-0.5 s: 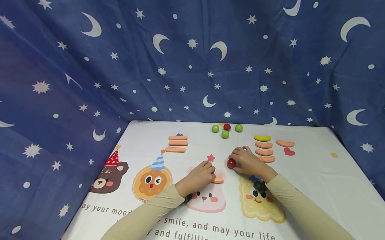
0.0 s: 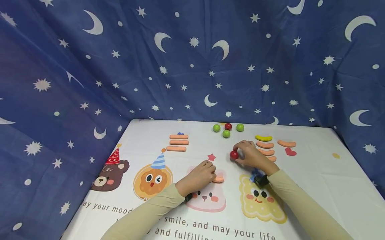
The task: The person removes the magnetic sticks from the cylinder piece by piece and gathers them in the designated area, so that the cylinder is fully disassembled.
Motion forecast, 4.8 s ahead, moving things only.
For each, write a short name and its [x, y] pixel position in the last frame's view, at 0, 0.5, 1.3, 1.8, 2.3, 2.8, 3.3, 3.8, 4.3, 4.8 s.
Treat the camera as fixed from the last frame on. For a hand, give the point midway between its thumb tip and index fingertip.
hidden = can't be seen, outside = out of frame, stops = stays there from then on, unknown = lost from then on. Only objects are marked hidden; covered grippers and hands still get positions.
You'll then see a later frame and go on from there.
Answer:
small red toy apple: [234, 155] [218, 137] [211, 135] stops
curved pink toy sausage: [218, 180] [218, 180] [218, 180] [218, 180] [218, 180] [214, 178] [215, 176] [222, 177] [233, 174] [259, 172]
left hand: [212, 176] [211, 177] [211, 178] [211, 178] [212, 175] [207, 168] [208, 170] stops
right hand: [234, 156] [219, 138] [211, 135] [213, 138] [221, 157] [219, 178] [219, 177] [226, 175] [237, 173] [263, 173]

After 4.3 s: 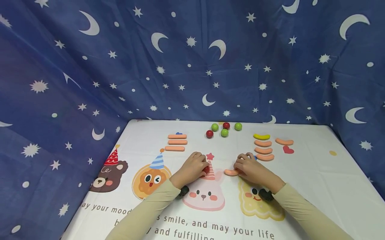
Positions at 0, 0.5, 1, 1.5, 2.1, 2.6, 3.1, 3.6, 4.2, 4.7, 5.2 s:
curved pink toy sausage: [232, 173] [257, 170] [284, 152] [284, 149] stops
small red toy apple: [206, 169] [207, 169] [206, 170] [206, 169] [207, 169] [203, 168] [202, 167] [197, 155] [199, 128] [202, 129] [202, 128]
left hand: [207, 170] [207, 170] [207, 170] [207, 170] [207, 170] [204, 168] [202, 167] [196, 155] [198, 129] [202, 128] [202, 128]
right hand: [235, 172] [261, 172] [288, 154] [289, 150] stops

